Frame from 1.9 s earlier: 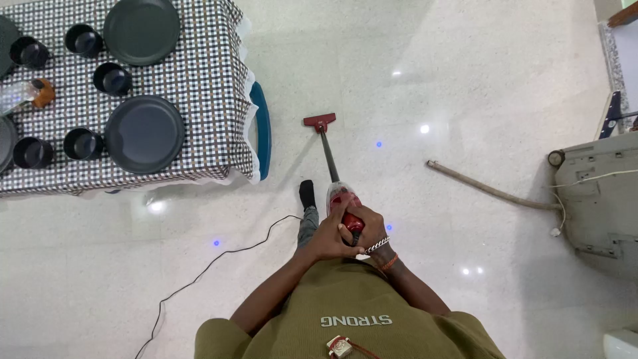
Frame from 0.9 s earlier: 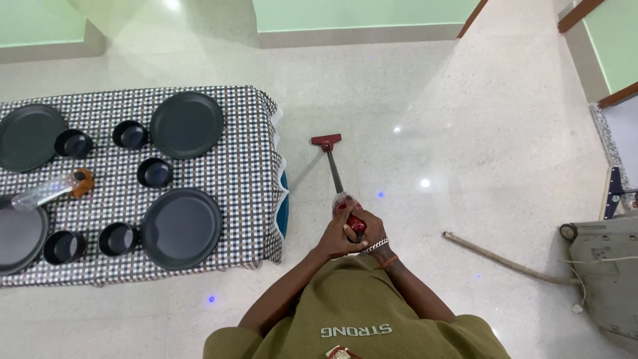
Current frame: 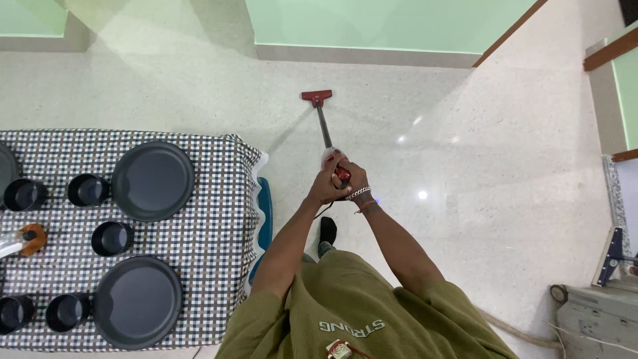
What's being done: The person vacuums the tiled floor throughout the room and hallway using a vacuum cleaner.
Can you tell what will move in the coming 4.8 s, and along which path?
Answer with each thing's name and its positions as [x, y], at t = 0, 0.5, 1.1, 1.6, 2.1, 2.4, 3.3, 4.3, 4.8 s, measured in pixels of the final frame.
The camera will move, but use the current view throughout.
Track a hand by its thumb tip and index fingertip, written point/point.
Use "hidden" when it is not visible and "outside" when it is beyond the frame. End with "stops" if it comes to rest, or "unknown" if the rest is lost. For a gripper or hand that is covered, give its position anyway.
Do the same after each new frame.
red stick vacuum cleaner: [329, 148] [327, 233] outside outside outside [442, 334] [438, 316] [477, 264] [489, 226]
left hand: [350, 190]/[342, 156] [352, 292]/[345, 247] outside outside outside outside/[446, 346] [431, 328]/[429, 323] [463, 275]/[458, 277] [475, 235]/[475, 242]
right hand: [333, 175]/[338, 164] [333, 269]/[342, 251] outside outside outside [426, 358]/[436, 346] outside/[437, 353] [445, 321]/[462, 298] [455, 274]/[474, 252]

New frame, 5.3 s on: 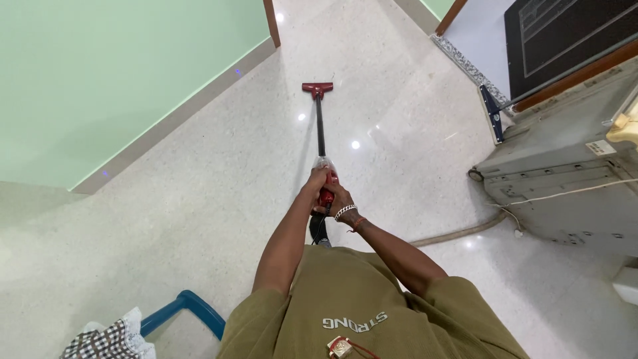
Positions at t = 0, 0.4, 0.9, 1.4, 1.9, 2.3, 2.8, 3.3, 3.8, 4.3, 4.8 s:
red stick vacuum cleaner: [322, 157] [311, 172] [307, 142] [324, 60] [322, 39] [311, 25] outside [304, 21] [310, 58] [313, 75] [315, 154]
left hand: [328, 167]/[333, 170] [319, 189]/[315, 185] [315, 153]/[310, 156] [333, 68]/[326, 74] [327, 50]/[320, 58] [315, 41]/[310, 47] [307, 8]/[303, 13] [309, 36]/[303, 43] [320, 67]/[316, 77] [318, 85]/[319, 89] [338, 168]/[336, 168]
right hand: [315, 211]/[319, 187] [305, 227]/[309, 206] [300, 194]/[310, 175] [316, 106]/[326, 88] [314, 79]/[317, 72] [305, 72]/[308, 56] [296, 37]/[300, 21] [300, 64]/[302, 48] [316, 112]/[316, 91] [317, 118]/[313, 104] [342, 196]/[330, 181]

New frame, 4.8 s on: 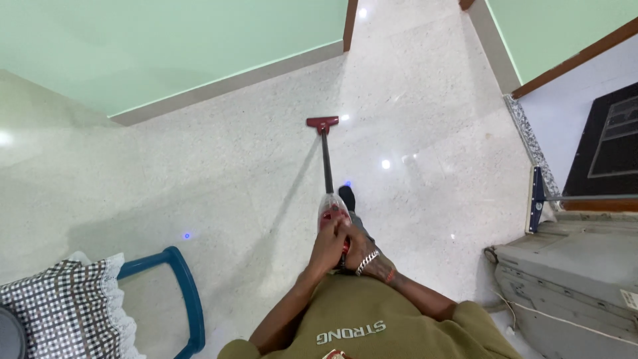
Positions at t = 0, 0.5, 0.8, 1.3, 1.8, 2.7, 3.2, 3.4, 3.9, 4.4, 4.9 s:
red stick vacuum cleaner: [330, 193] [319, 169] [318, 124] [324, 154] [353, 219] [380, 115] [413, 136] [417, 118] [433, 64] [439, 113] [456, 91]
left hand: [345, 221]/[345, 216] [337, 189]/[335, 187] [331, 134]/[331, 134] [344, 168]/[340, 167] [379, 255]/[370, 239] [394, 136]/[390, 136] [429, 163]/[423, 161] [426, 142]/[423, 143] [443, 78]/[437, 83] [446, 136]/[441, 137] [467, 110]/[460, 112]
right hand: [340, 245]/[334, 226] [329, 222]/[330, 195] [327, 165]/[327, 146] [340, 195]/[338, 175] [359, 265]/[358, 246] [372, 157]/[377, 143] [403, 184]/[404, 169] [403, 165]/[408, 149] [418, 99]/[422, 93] [421, 157]/[422, 142] [438, 130]/[441, 122]

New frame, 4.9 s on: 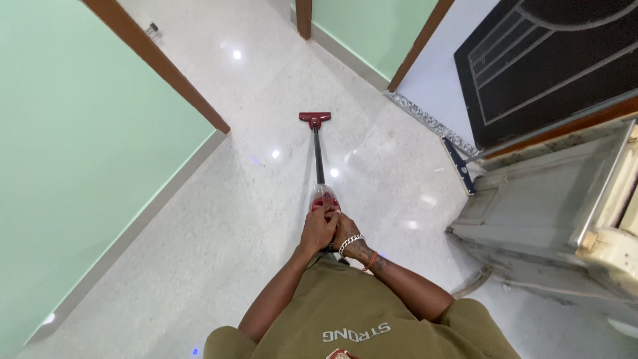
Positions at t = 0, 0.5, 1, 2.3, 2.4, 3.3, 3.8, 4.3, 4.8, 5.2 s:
red stick vacuum cleaner: [321, 184] [321, 99] [334, 143] [385, 147] [384, 141] [386, 278] [354, 352] outside [401, 340] [435, 290]
left hand: [338, 208]/[335, 205] [330, 112]/[329, 113] [343, 169]/[339, 168] [397, 168]/[393, 168] [396, 158]/[392, 160] [395, 312]/[390, 303] outside outside outside outside/[441, 323]
right hand: [328, 225]/[327, 214] [323, 139]/[324, 124] [332, 193]/[331, 176] [374, 188]/[377, 180] [373, 175]/[378, 168] [366, 318]/[368, 300] outside outside outside/[380, 357] [402, 323]/[409, 304]

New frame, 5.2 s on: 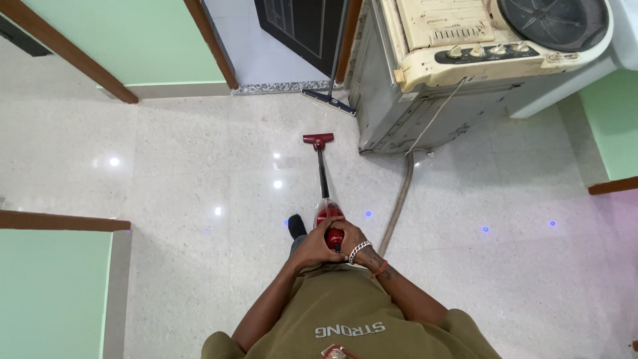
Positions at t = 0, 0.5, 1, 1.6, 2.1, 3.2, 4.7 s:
red stick vacuum cleaner: [326, 198] [298, 130] [295, 128] [302, 205] [276, 239] [214, 240] [307, 327]
left hand: [346, 259]/[342, 217] [319, 172]/[312, 143] [321, 172]/[310, 143] [363, 235]/[327, 218] [346, 247]/[312, 242] [236, 247]/[243, 236] [305, 306]/[298, 297]
right hand: [332, 243]/[328, 226] [309, 179]/[307, 164] [310, 182]/[305, 162] [345, 251]/[324, 233] [338, 261]/[310, 255] [282, 252]/[260, 255] [320, 261]/[314, 280]

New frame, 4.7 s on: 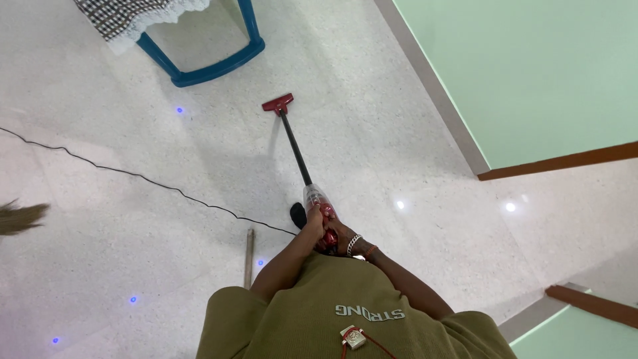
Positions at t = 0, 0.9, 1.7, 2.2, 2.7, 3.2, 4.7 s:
red stick vacuum cleaner: [309, 185] [288, 182] [279, 201] [230, 189] [183, 168] [85, 97] outside
left hand: [317, 199]/[326, 204] [303, 191]/[313, 189] [293, 206]/[303, 202] [250, 193]/[256, 189] [239, 187]/[217, 166] [131, 109]/[110, 95] outside
right hand: [323, 247]/[321, 228] [316, 206]/[312, 210] [309, 224]/[307, 226] [275, 224]/[261, 209] [237, 194]/[227, 183] [131, 122]/[123, 112] outside

